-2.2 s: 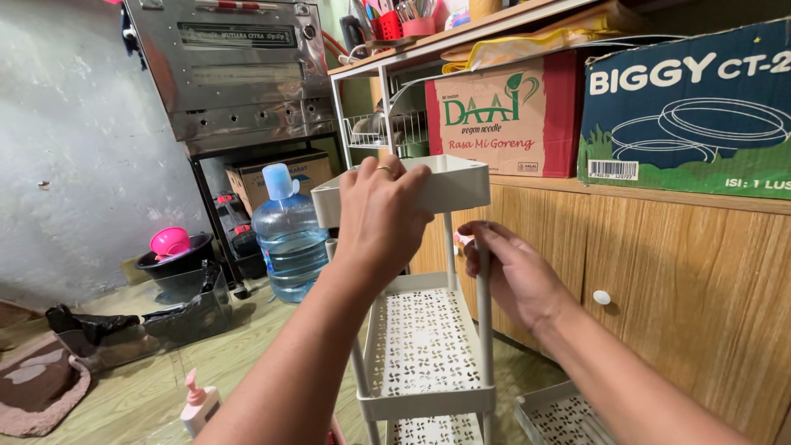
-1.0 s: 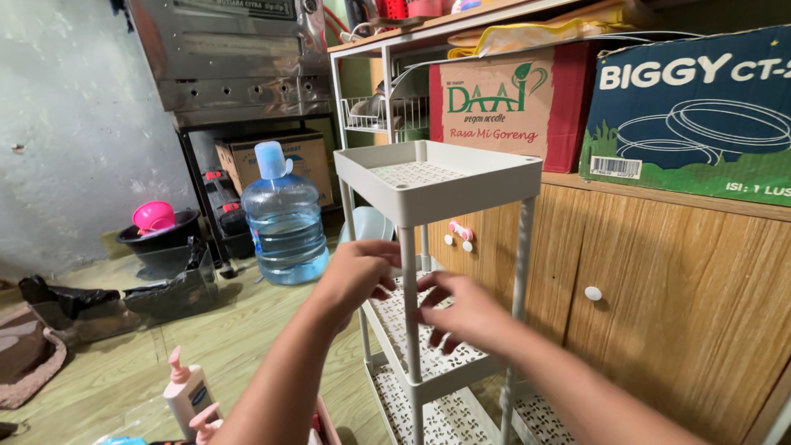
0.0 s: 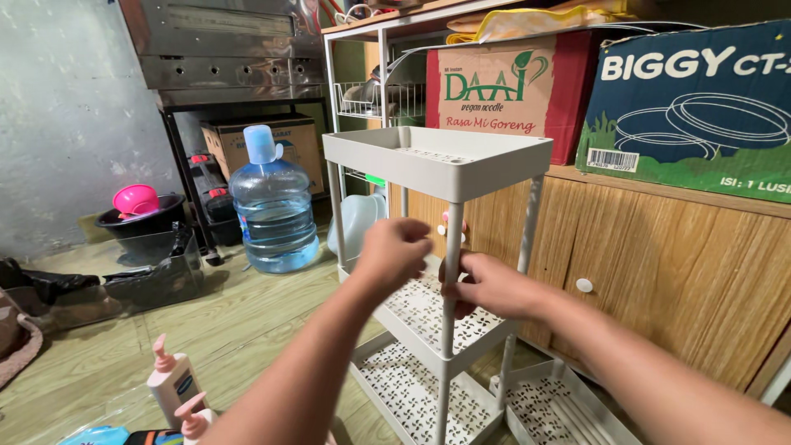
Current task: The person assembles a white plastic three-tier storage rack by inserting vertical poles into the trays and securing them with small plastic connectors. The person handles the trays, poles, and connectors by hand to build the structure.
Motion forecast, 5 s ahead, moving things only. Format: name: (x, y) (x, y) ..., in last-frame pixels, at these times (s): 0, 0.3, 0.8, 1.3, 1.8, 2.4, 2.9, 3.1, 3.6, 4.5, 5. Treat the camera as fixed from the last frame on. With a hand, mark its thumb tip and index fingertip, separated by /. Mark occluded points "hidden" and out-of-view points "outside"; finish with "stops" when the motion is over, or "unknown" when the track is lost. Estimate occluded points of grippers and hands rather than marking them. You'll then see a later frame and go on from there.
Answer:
white perforated plastic tray: (435, 158) (422, 162) (398, 163) (412, 155) (435, 155) (434, 150) (433, 135) (379, 97) (444, 99) (489, 132) (427, 92)
white tiered storage rack: (423, 315) (409, 314) (401, 313) (407, 305) (417, 311) (420, 319) (423, 321) (417, 325) (414, 323) (408, 304) (409, 313)
white plastic pole: (451, 282) (463, 290) (489, 286) (519, 252) (537, 251) (532, 255) (535, 264) (534, 255) (528, 262) (518, 265) (480, 309)
white plastic pole: (529, 235) (523, 231) (513, 229) (479, 224) (474, 252) (463, 240) (468, 231) (467, 215) (465, 215) (451, 260) (442, 290)
left hand: (428, 241)/(428, 233) (332, 224)/(320, 206) (295, 181)/(281, 154) (309, 187)/(290, 143) (341, 193)/(331, 197) (345, 180)/(352, 187) (337, 189)/(349, 202) (331, 194)/(341, 207) (335, 280)/(327, 273) (335, 280)/(323, 270) (281, 194)/(316, 201)
right hand: (442, 286)/(443, 286) (455, 302)/(454, 301) (489, 296)/(482, 292) (527, 222)/(547, 201) (401, 192)/(392, 142) (418, 184)/(412, 141) (416, 172)/(402, 130) (421, 131)/(413, 84) (471, 151)/(464, 122) (533, 195)/(535, 190) (460, 165)/(460, 167)

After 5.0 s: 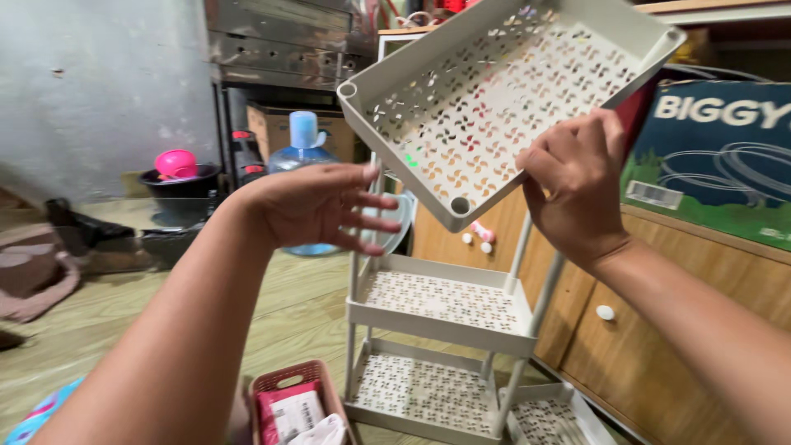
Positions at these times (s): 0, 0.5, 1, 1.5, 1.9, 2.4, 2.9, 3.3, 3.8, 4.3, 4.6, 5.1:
white perforated plastic tray: (507, 99) (391, 95) (6, 172) outside outside outside (101, 395) stops
white tiered storage rack: (439, 303) (439, 303) (439, 303) (439, 303) (439, 303) (439, 303) (439, 303) (439, 303) (446, 302) (434, 302) (424, 299) (409, 298)
white plastic pole: (546, 294) (546, 294) (546, 294) (546, 294) (546, 294) (546, 294) (546, 294) (546, 294) (555, 263) (553, 269) (533, 265) (504, 277)
white plastic pole: (520, 247) (520, 247) (520, 247) (520, 247) (520, 247) (520, 247) (520, 247) (520, 247) (531, 226) (536, 230) (548, 193) (535, 242)
left hand: (368, 166)/(386, 180) (292, 186)/(306, 193) outside/(17, 287) outside outside outside outside (224, 328)/(214, 334) (387, 288)/(380, 276) (478, 354)/(465, 308) (470, 351)/(445, 319) (458, 348)/(445, 333)
right hand: (524, 168)/(526, 168) (413, 167)/(414, 174) (255, 228)/(209, 162) (244, 336)/(210, 290) (244, 369)/(216, 319) (260, 376)/(234, 328) (267, 353)/(256, 306) (317, 306)/(309, 265) (512, 271)/(511, 271) (542, 274)/(541, 278) (515, 280)/(514, 283) (484, 278)/(474, 300)

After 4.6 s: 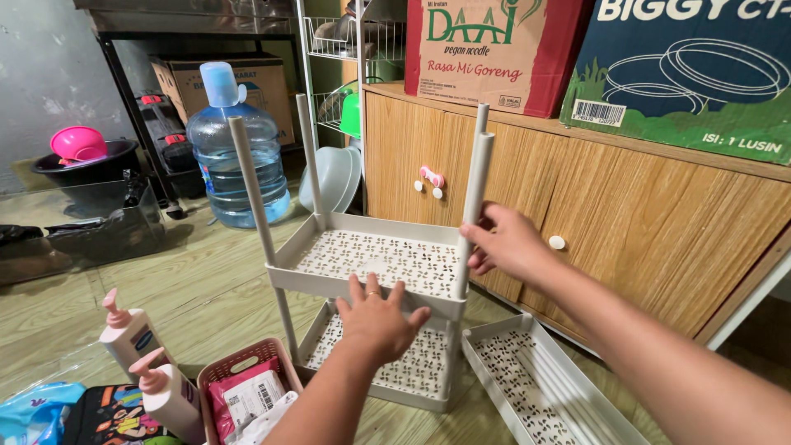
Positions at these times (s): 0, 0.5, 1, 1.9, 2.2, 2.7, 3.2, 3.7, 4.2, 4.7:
white tiered storage rack: (377, 262) (357, 266) (351, 269) stops
white plastic pole: (472, 213) (439, 232) (435, 231) (427, 226) (430, 229) (429, 229) (433, 231) (446, 225) stops
white plastic pole: (480, 124) (476, 182) (470, 183) stops
left hand: (427, 310)/(398, 280) (414, 310)/(401, 295) (415, 324)/(400, 297) (416, 325)/(397, 295) (417, 327)/(397, 295) (414, 325)/(397, 296) (414, 334)/(397, 293) (413, 338)/(399, 296) (417, 342)/(397, 294) (418, 344)/(396, 294)
right hand: (464, 228)/(464, 230) (428, 232)/(423, 257) (423, 237)/(427, 277) (410, 238)/(430, 270) (406, 248)/(436, 272) (405, 252)/(422, 274) (421, 325)/(423, 317) (443, 309)/(448, 304) (440, 311)/(442, 302) (438, 311)/(442, 307)

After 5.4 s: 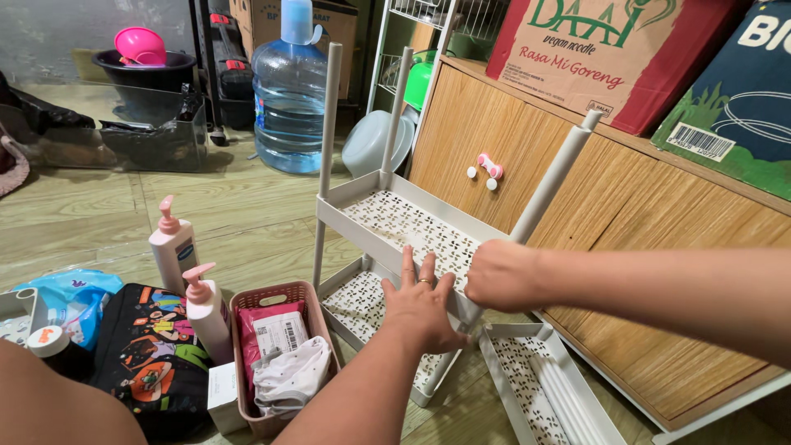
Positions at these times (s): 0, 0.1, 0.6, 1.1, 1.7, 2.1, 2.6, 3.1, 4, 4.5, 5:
white plastic pole: (535, 210) (535, 209) (531, 205) (534, 205) (540, 209) (537, 207) (536, 208) (527, 212) stops
left hand: (468, 346)/(449, 272) (466, 345)/(448, 272) (466, 348)/(448, 272) (464, 351)/(447, 274) (462, 353)/(447, 273) (461, 354)/(447, 275) (460, 354)/(448, 273) (462, 352)/(448, 275) (461, 356)/(447, 281) (461, 354)/(449, 278) (443, 334)/(448, 276)
right hand: (492, 294)/(496, 290) (488, 295)/(493, 289) (493, 297)/(498, 293) (492, 292)/(497, 288) (488, 301)/(493, 295) (493, 294)/(497, 293) (489, 295)/(496, 292) (495, 280)/(508, 286) (487, 257)/(495, 271) (486, 246)/(476, 271) (470, 254)/(481, 280)

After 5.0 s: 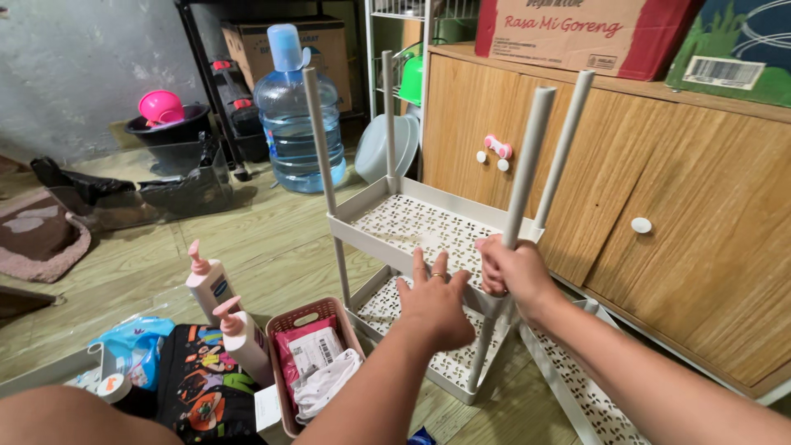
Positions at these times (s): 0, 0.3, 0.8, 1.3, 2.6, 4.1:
white tiered storage rack: (426, 230) (413, 233) (418, 227) (424, 231) (436, 233) (434, 216)
white plastic pole: (519, 192) (521, 195) (527, 195) (517, 241) (693, 210) (569, 371)
left hand: (464, 327)/(461, 268) (499, 237)/(504, 197) (531, 210)/(526, 205) (505, 250)/(519, 230) (499, 289)/(497, 276) (452, 275)/(465, 250)
right hand: (476, 243)/(492, 267) (498, 311)/(501, 295) (500, 307)/(504, 299) (497, 304)/(497, 290) outside (597, 426)/(581, 420)

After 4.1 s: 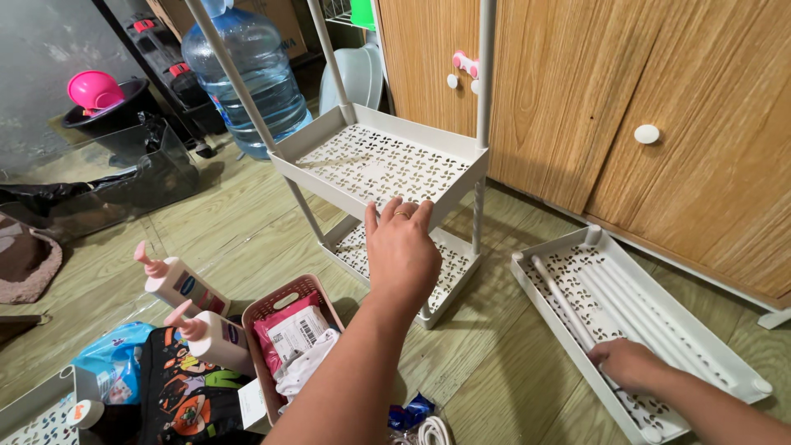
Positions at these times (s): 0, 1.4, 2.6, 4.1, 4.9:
white tiered storage rack: (381, 167) (375, 168) (360, 193) stops
white plastic pole: (571, 315) (575, 276) (575, 276) hidden hidden
white plastic pole: (486, 72) (486, 72) (459, 100) (460, 97) (468, 105)
white tray holding spare poles: (630, 331) (603, 290) (579, 321) stops
left hand: (414, 236)/(426, 203) (409, 241)/(424, 220) (367, 270)/(370, 260) (415, 304)/(417, 229) (409, 301)/(421, 238)
right hand: (608, 365)/(590, 360) (598, 323)/(600, 333) (466, 188)/(461, 184) (439, 158)/(466, 181) (444, 194)/(458, 194)

